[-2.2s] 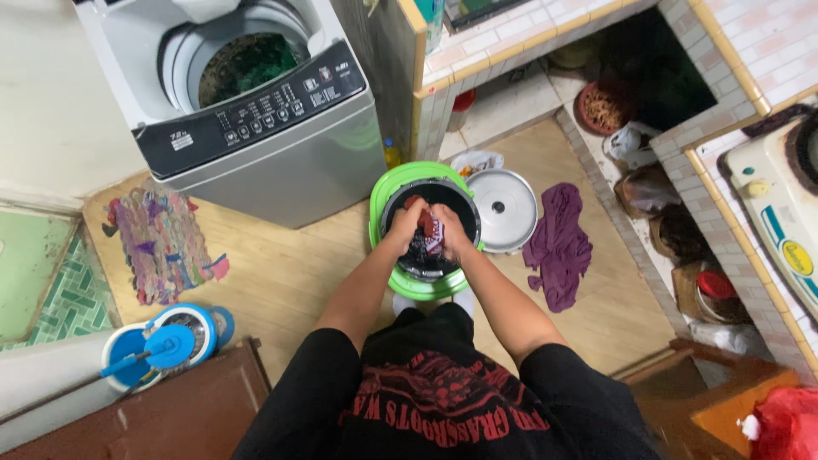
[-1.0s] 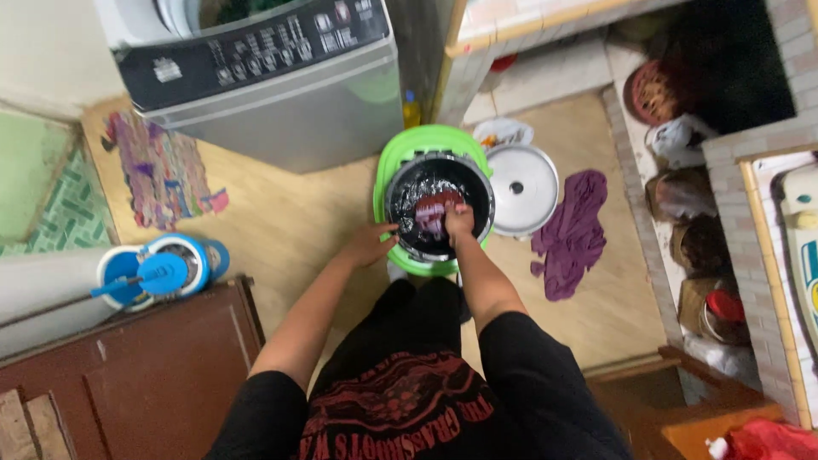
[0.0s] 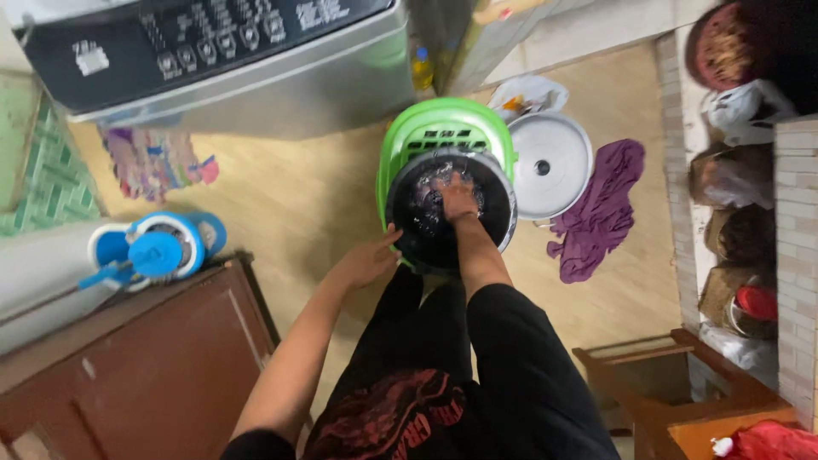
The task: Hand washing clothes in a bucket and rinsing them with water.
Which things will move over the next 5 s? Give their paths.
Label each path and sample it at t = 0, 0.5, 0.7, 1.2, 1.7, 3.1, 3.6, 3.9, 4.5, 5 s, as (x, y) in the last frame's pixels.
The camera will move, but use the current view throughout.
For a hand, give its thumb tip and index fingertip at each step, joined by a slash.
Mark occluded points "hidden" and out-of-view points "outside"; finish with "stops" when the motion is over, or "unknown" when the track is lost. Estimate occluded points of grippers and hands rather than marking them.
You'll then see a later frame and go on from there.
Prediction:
black plastic bucket: (451, 210) (445, 216) (447, 219) (443, 221) (442, 215) (437, 215) (438, 212) (436, 215) (420, 224) (452, 228)
wet maroon and dark striped clothing: (444, 194) (445, 210) (445, 210) (441, 195) (439, 192) (435, 193) (445, 190) (439, 188) (417, 216) (440, 214)
left hand: (397, 258)/(398, 233) (403, 259)/(400, 237) (408, 264)/(403, 237) (455, 237)/(465, 185) (440, 207)/(447, 181) (412, 253)/(405, 238) (408, 241)/(399, 228) (415, 249)/(408, 236) (396, 287)/(393, 273) (352, 303)/(353, 304)
right hand: (446, 202)/(432, 180) (457, 236)/(458, 205) (469, 258)/(464, 241) (469, 262)/(466, 257) (461, 261)/(457, 248) (433, 233)/(419, 203) (431, 199)/(427, 187) (435, 212)/(430, 184) (442, 223)/(430, 207) (494, 248)/(491, 227)

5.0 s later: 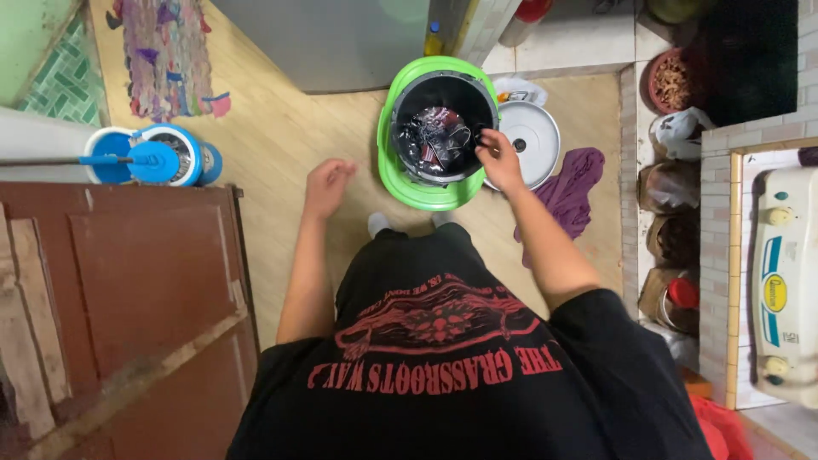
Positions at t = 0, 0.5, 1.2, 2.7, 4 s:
black plastic bucket: (445, 126) (440, 128) (345, 158) (288, 307) outside
wet maroon and dark striped clothing: (436, 137) (436, 137) (365, 146) (318, 260) outside
left hand: (353, 164)/(353, 169) (297, 193)/(298, 183) (388, 174)/(350, 109) (320, 309)/(276, 265) outside
right hand: (476, 148)/(476, 133) (452, 164)/(454, 162) (399, 186)/(398, 187) (348, 306)/(344, 298) outside

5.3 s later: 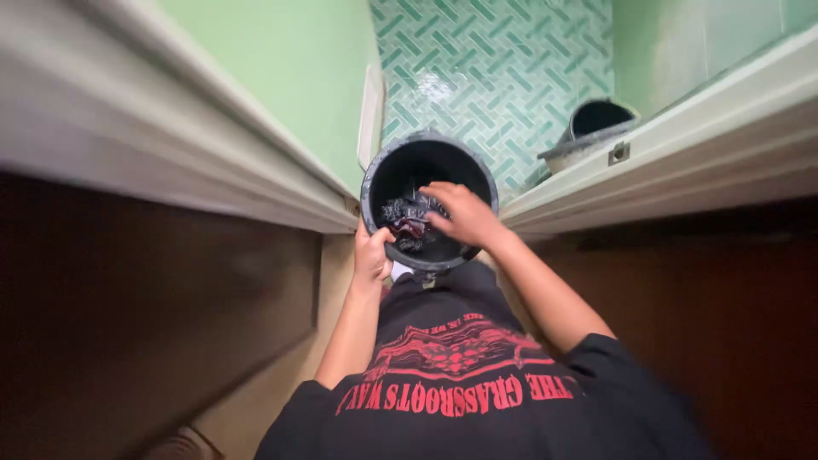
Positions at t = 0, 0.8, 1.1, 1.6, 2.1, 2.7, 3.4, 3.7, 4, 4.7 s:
black plastic bucket: (429, 204) (455, 40) (474, 5) outside outside outside outside outside outside outside
wet maroon and dark striped clothing: (412, 220) (450, 63) (465, 24) outside outside outside hidden hidden hidden hidden
left hand: (392, 237)/(383, 201) (418, 63)/(415, 33) (431, 22)/outside outside outside outside outside outside outside outside
right hand: (429, 218)/(424, 189) (515, 68)/(514, 56) (543, 46)/(543, 37) outside outside outside outside outside outside outside

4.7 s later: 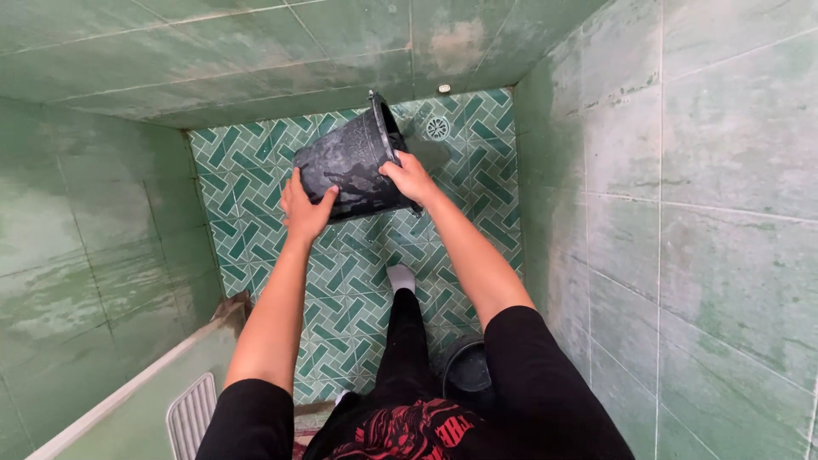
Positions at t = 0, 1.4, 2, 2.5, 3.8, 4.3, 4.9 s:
black plastic bucket: (354, 162) (387, 162) (406, 182) (321, 270) (118, 321) (140, 264) (105, 254)
wet maroon and dark striped clothing: hidden hidden hidden (302, 296) (129, 333) (156, 275) (129, 271)
left hand: (338, 190)/(293, 169) (373, 208)/(317, 158) (377, 236)/(341, 186) (274, 298)/(318, 285) (124, 365)/(138, 360) (29, 285)/(18, 279) outside
right hand: (382, 168)/(378, 167) (442, 155)/(435, 158) (463, 175)/(456, 175) (311, 324)/(321, 296) (161, 351)/(170, 336) (179, 285)/(189, 270) (150, 276)/(160, 265)

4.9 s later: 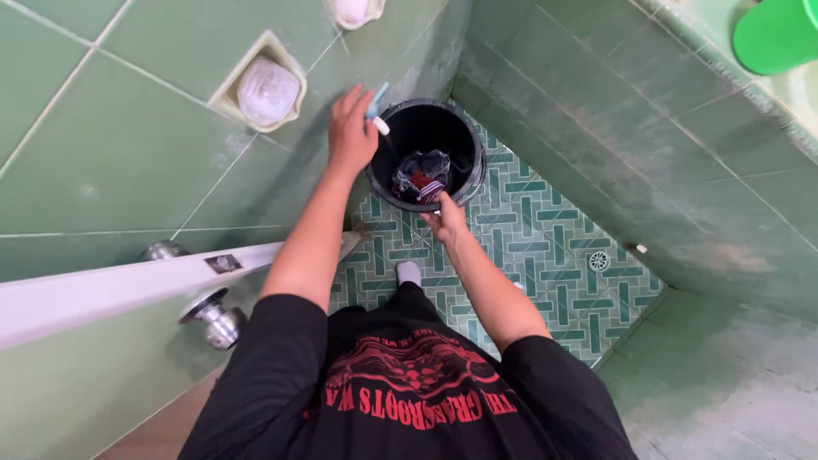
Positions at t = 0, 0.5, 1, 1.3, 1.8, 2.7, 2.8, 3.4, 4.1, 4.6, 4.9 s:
black plastic bucket: (424, 155) (423, 146) (413, 170) (409, 164) (413, 149) (413, 151) (414, 152) (421, 159) (407, 150) (410, 153) (415, 155)
wet maroon and dark striped clothing: (422, 178) (419, 166) (413, 188) (404, 183) (408, 170) (409, 171) (406, 166) (418, 179) (407, 173) stops
left hand: (367, 123)/(367, 95) (370, 147)/(372, 91) (384, 205)/(362, 193) (382, 198)/(377, 188) (394, 192)/(387, 182) (390, 188)/(384, 179) (391, 188)/(386, 181) (389, 190)/(386, 186) (375, 179)/(373, 175) (377, 181)/(374, 175) (382, 180)/(381, 173)
right hand: (437, 196)/(438, 192) (435, 184)/(435, 182) (433, 206)/(433, 202) (431, 201)/(428, 201) (440, 188)/(442, 171) (389, 153)/(387, 144) (418, 146)/(415, 131) (447, 194)/(462, 181) (433, 184)/(469, 175) (435, 189)/(470, 178) (440, 190)/(475, 182)

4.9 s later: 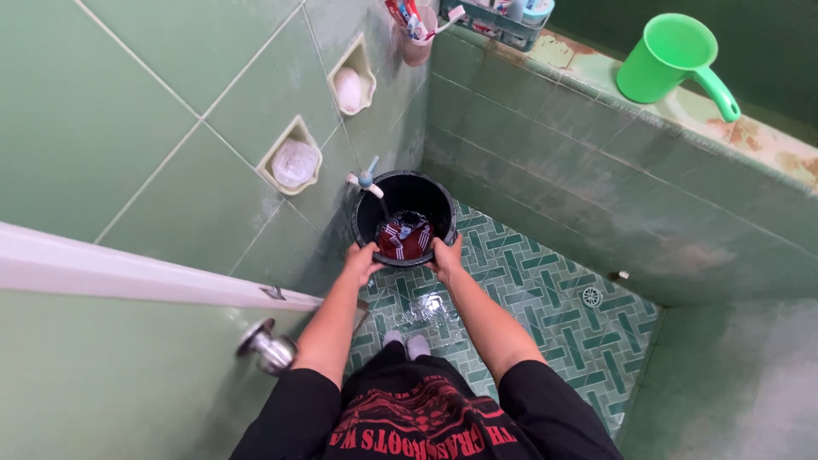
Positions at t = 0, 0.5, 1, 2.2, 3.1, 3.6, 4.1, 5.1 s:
right hand: (432, 242)/(460, 232) (440, 242)/(447, 232) (435, 251)/(440, 244) (434, 255)/(440, 246) (435, 247)/(439, 239) stops

